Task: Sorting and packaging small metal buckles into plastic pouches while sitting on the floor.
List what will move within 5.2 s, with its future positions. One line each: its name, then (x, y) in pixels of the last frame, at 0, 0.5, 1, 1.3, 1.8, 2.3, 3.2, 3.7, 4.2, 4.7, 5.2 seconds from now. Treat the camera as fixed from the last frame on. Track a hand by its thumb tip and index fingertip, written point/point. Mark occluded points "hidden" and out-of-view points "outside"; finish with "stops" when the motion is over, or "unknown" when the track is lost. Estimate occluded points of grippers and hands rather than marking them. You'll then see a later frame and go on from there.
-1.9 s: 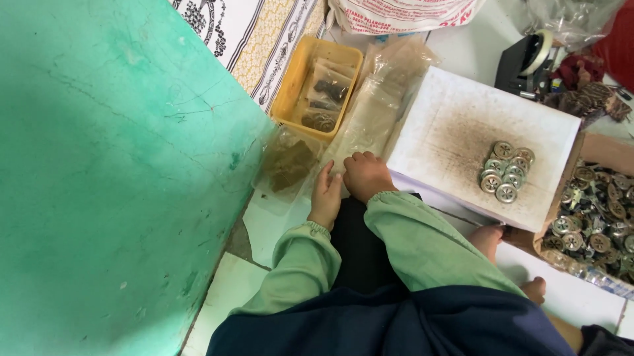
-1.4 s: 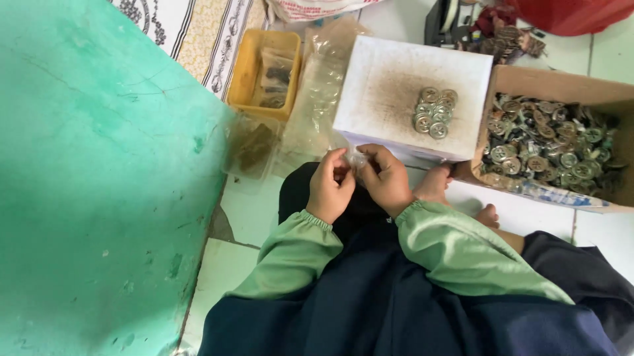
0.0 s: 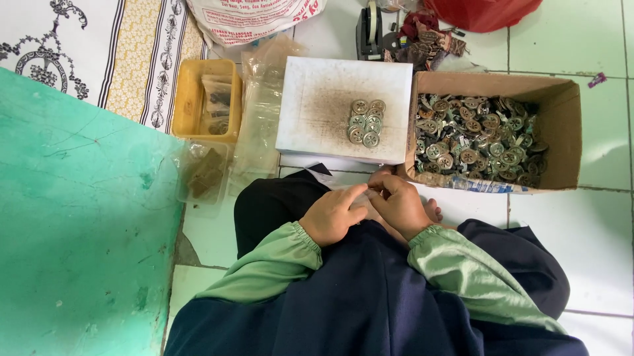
small clear plastic pouch: (365, 201) (349, 178) (346, 168) (345, 165) (347, 166) (345, 166) (337, 169) (329, 166) (330, 157) (330, 120) (329, 106)
round metal buckle: (371, 139) (370, 136) (356, 143) hidden hidden hidden hidden hidden hidden hidden hidden
round metal buckle: (372, 127) (372, 127) (372, 127) (372, 127) (373, 130) (339, 168) hidden hidden hidden hidden hidden
round metal buckle: (356, 134) (356, 134) (356, 134) (356, 134) (356, 134) (356, 134) (341, 150) hidden hidden hidden hidden
round metal buckle: (357, 127) (357, 127) (357, 127) (357, 127) (357, 127) (357, 127) (357, 127) (359, 131) (341, 138) hidden hidden
left hand: (357, 202)/(368, 203) (336, 174)/(343, 167) (331, 165)/(341, 156) (328, 164)/(342, 148) (326, 167)/(342, 149) (327, 165)/(340, 147) (320, 167)/(330, 146) (311, 168)/(323, 145) (313, 161)/(322, 138) (304, 119)/(319, 92) (305, 112)/(318, 82)
right hand: (366, 193)/(368, 186) (369, 140)/(383, 136) (365, 151)/(368, 145) (370, 141)/(371, 134) (372, 138)/(380, 124) (359, 151)/(361, 140) (347, 153)/(349, 146) (355, 138)/(373, 132) (350, 140)/(353, 139) (397, 123)/(399, 120) (374, 127)/(391, 126)

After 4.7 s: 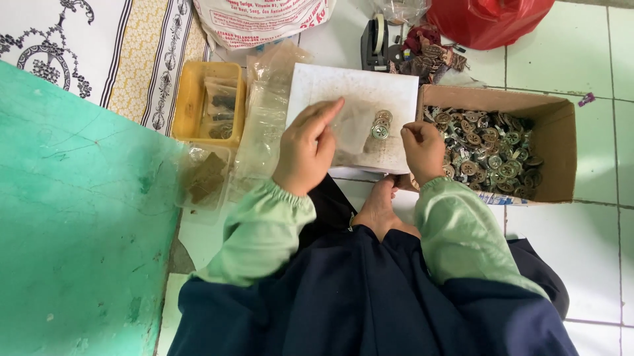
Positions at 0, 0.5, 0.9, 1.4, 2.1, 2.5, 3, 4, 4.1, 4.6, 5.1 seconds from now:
small clear plastic pouch: (353, 129) (348, 114) (349, 110) (347, 100) (342, 123) (341, 112) (347, 121) (356, 112) (353, 116) (351, 119) (350, 110)
round metal buckle: (380, 131) (383, 132) (397, 89) hidden hidden hidden hidden hidden hidden hidden hidden
round metal buckle: (362, 126) (362, 126) (362, 126) (362, 126) (380, 108) hidden hidden hidden hidden hidden hidden
round metal buckle: (383, 117) (383, 117) (383, 117) (383, 117) (383, 117) (383, 117) (383, 117) (388, 112) (387, 112) (396, 102) hidden
left hand: (325, 126)/(344, 100) (322, 118)/(338, 89) (325, 116)/(340, 87) (321, 106)/(337, 73) (324, 131)/(335, 103) (323, 119)/(333, 90) (328, 128)/(338, 98) (334, 119)/(347, 89) (334, 122)/(345, 94) (330, 125)/(341, 97) (326, 115)/(340, 85)
right hand: (404, 131)/(405, 129) (378, 134)/(395, 134) (410, 98)/(409, 97) (371, 126)/(374, 123) (383, 111)/(391, 103) (392, 97)/(397, 89) (383, 128)/(396, 124) (386, 117)/(393, 103) (385, 119)/(391, 108) (403, 109)/(411, 107) (387, 100)/(389, 93)

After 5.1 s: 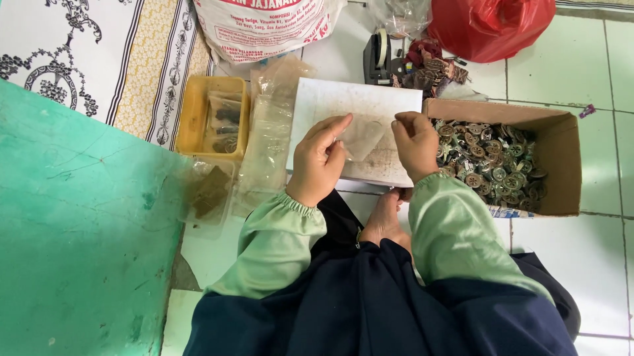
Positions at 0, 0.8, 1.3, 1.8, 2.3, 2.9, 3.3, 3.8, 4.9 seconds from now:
small clear plastic pouch: (362, 137) (348, 141) (361, 135) (352, 149) (355, 161) (363, 163) (364, 163) (359, 162) (371, 178)
round metal buckle: (373, 130) (373, 130) (373, 130) (381, 135) (395, 157) (408, 161) (368, 167) hidden hidden
left hand: (338, 143)/(352, 114) (331, 147)/(339, 121) (340, 141)/(354, 111) (335, 157)/(347, 129) (338, 164)/(348, 137) (346, 168)/(358, 141) (348, 163)/(360, 138) (342, 165)/(353, 138) (361, 173)/(344, 167)
right hand: (395, 124)/(397, 118) (393, 120)/(397, 117) (382, 132)/(384, 128) (380, 140)/(384, 134) (396, 154)/(399, 151) (414, 161)/(414, 149) (388, 143)/(386, 136) (388, 169)/(397, 162) (373, 165)/(385, 160)

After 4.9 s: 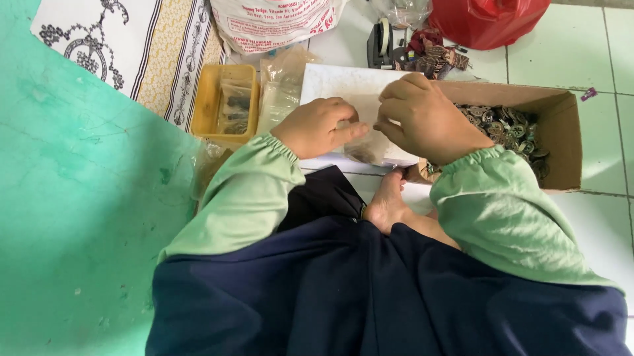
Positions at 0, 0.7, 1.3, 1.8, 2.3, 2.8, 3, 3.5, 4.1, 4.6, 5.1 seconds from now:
left hand: (367, 126)/(351, 127) (374, 92)/(369, 97) (359, 166)/(366, 165) (367, 135)/(373, 120) (367, 135)/(372, 115) (367, 147)/(372, 128) (354, 158)/(364, 144) (358, 160)/(361, 156) (367, 157)/(356, 167) (381, 162)/(387, 143) (371, 166)/(370, 158)
right hand: (378, 120)/(389, 115) (415, 107)/(415, 97) (390, 180)/(391, 171) (378, 131)/(378, 113) (373, 137)/(376, 116) (374, 149)/(379, 128) (379, 152)/(381, 134) (395, 172)/(384, 157) (393, 159)/(396, 162) (389, 154)/(398, 161) (388, 170)/(389, 158)

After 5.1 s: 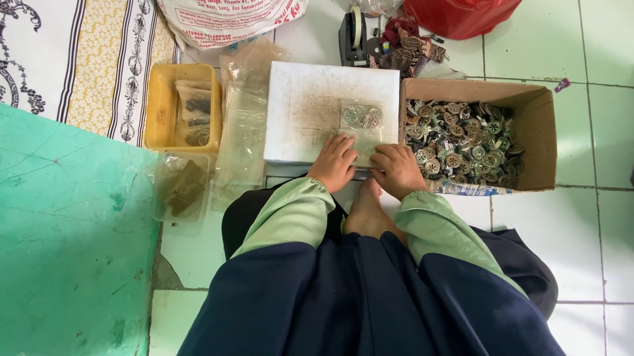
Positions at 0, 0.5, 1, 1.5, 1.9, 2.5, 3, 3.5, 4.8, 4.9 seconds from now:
small clear plastic pouch: (361, 133) (361, 139) (363, 142) (357, 144) (355, 146) (356, 144) (356, 143) (349, 124) (348, 130) (349, 129)
left hand: (354, 166)/(352, 157) (352, 164)/(354, 159) (356, 169)/(350, 166) (351, 162)/(347, 164) (347, 158)/(352, 147) (352, 180)/(361, 150) (351, 174)/(358, 146) (356, 174)/(349, 130) (355, 179)/(351, 139) (355, 179)/(352, 139)
right hand: (372, 170)/(373, 157) (381, 167)/(380, 162) (374, 160)/(380, 156) (375, 165)/(373, 161) (371, 152)/(374, 147) (355, 175)/(367, 140) (370, 157)/(367, 139) (376, 80)/(372, 75) (366, 69)/(367, 70) (367, 70)/(369, 67)

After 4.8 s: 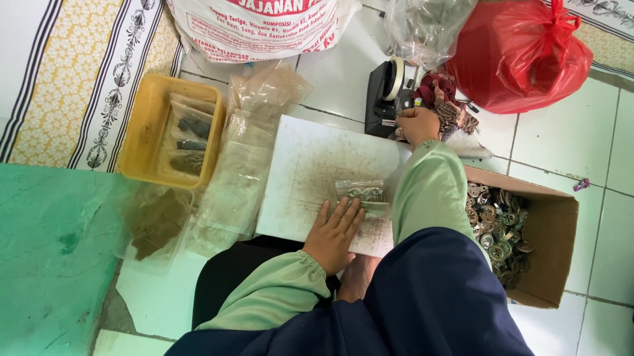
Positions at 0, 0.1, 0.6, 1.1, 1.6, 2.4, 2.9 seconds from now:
small clear plastic pouch: (361, 197) (361, 196) (363, 195) (361, 193) (367, 192) (373, 195) (377, 196)
strip of clear tape: (396, 115) (397, 116) (397, 120) (396, 121) (381, 200) (383, 202) (384, 206)
left hand: (351, 255)/(361, 210) (351, 255)/(361, 210) (351, 255)/(363, 209) (351, 252)/(363, 208) (356, 248)/(370, 206) (361, 247)/(376, 209) (364, 239)/(380, 207)
right hand: (400, 121)/(400, 120) (400, 122)/(403, 117) (394, 138)/(401, 129) (406, 124)/(406, 127) (395, 202)/(402, 200) (387, 209)/(398, 202) (386, 209)/(392, 203)

